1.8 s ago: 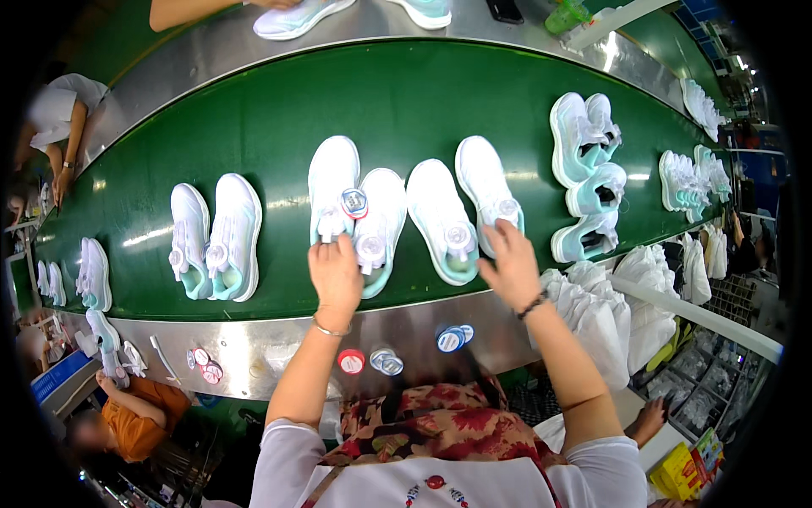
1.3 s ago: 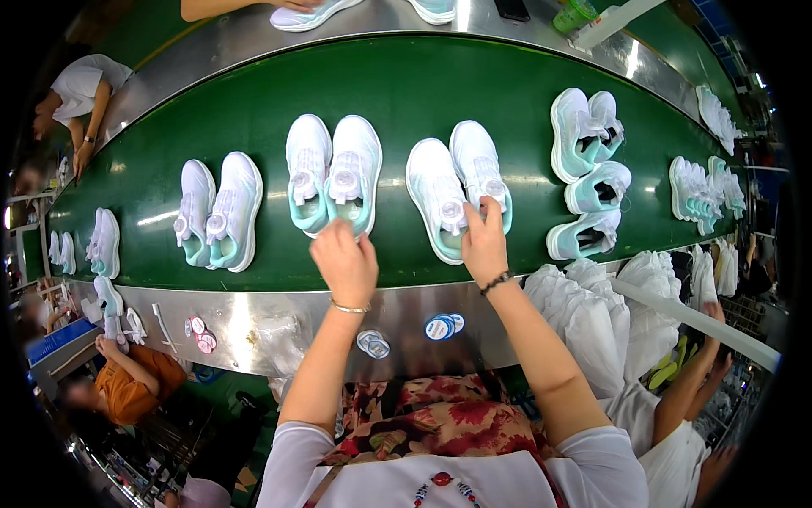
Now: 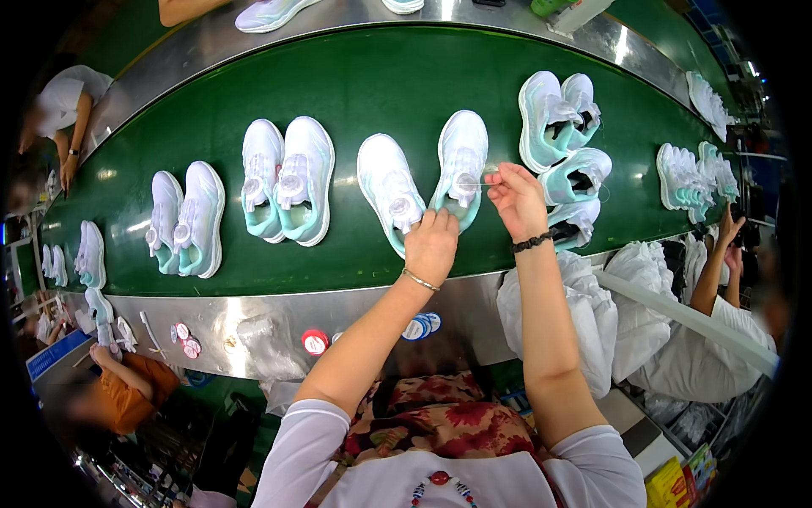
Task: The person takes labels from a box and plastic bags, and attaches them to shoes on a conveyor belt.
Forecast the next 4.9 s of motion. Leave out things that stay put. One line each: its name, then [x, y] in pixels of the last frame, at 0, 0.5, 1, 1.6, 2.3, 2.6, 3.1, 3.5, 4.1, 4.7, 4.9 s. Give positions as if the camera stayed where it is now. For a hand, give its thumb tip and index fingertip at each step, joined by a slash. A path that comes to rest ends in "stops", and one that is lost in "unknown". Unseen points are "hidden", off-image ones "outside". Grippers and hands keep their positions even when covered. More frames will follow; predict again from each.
white and mint sneaker: [459, 169] [459, 168] [461, 163] [382, 57] [371, 77] [362, 94] [347, 126] [340, 138] [334, 185] [347, 230] [337, 224]
thin white string: [488, 174] [488, 197] [504, 132] [459, 24] [407, 90] [400, 114] [390, 155] hidden hidden hidden hidden
left hand: [452, 232]/[450, 225] [453, 231]/[450, 228] [458, 224]/[458, 217] [390, 114]/[390, 111] [373, 168]/[369, 157] [373, 189]/[368, 179] [349, 229]/[348, 210] [350, 241]/[347, 223] [355, 269]/[349, 260] [347, 303]/[345, 296] [346, 302]/[344, 296]
right hand: [501, 168]/[498, 167] [511, 195]/[507, 190] [556, 106]/[550, 91] [521, 2]/outside [417, 107]/[414, 89] [406, 123]/[409, 115] [450, 119]/[455, 114] [391, 170]/[393, 164] [397, 191]/[395, 184] [395, 240]/[395, 232] [393, 228]/[392, 221]

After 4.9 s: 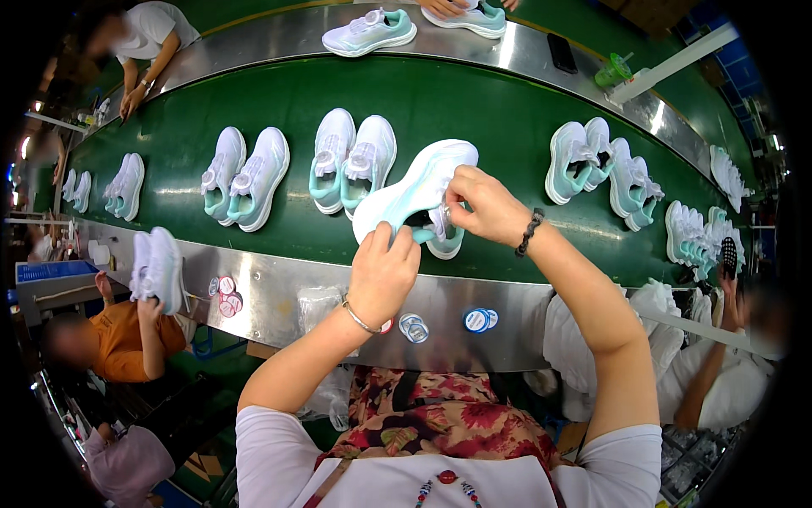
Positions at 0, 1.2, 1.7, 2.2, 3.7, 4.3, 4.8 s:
white and mint sneaker: [415, 192] [481, 197] [442, 224] [429, 210] [464, 207] stops
white and mint sneaker: [166, 269] [166, 269] [166, 269] [166, 269] [227, 276] [239, 278] [263, 280]
white and mint sneaker with round tags: [143, 268] [143, 268] [143, 268] [143, 268] [143, 268] [143, 268] [179, 282]
left hand: [405, 259]/[406, 252] [450, 252]/[456, 247] [397, 283]/[404, 272] [412, 283]/[414, 270] [201, 314]/[194, 315] [228, 331]/[225, 336] [196, 304]/[185, 300]
right hand: [456, 207]/[456, 201] [492, 236]/[498, 235] [551, 213]/[554, 214] [554, 349]/[555, 351] [498, 212]/[494, 205] [243, 314]/[232, 267] [253, 296]/[230, 267]

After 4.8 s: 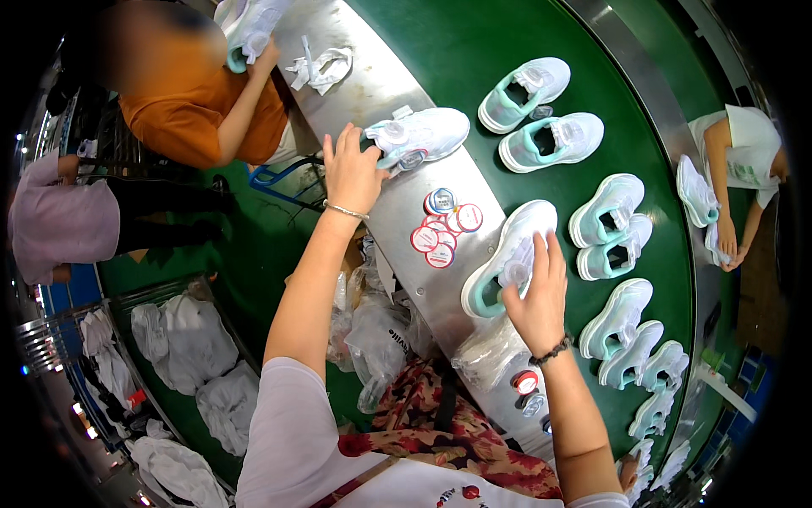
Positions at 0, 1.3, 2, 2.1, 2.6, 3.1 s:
white and mint sneaker with round tags: [414, 138] [528, 347] [573, 403] [579, 413] [589, 459] [571, 457]
left hand: [384, 173]/[376, 154] [462, 379]/[468, 377] [540, 428]/[542, 428] [547, 436]/[547, 436] [563, 479]/[565, 475] [544, 474]/[546, 471]
right hand: [515, 280]/[535, 234] [492, 423]/[501, 416] [565, 421]/[566, 424] [573, 433]/[574, 435] [593, 486]/[593, 488] [575, 475]/[576, 476]

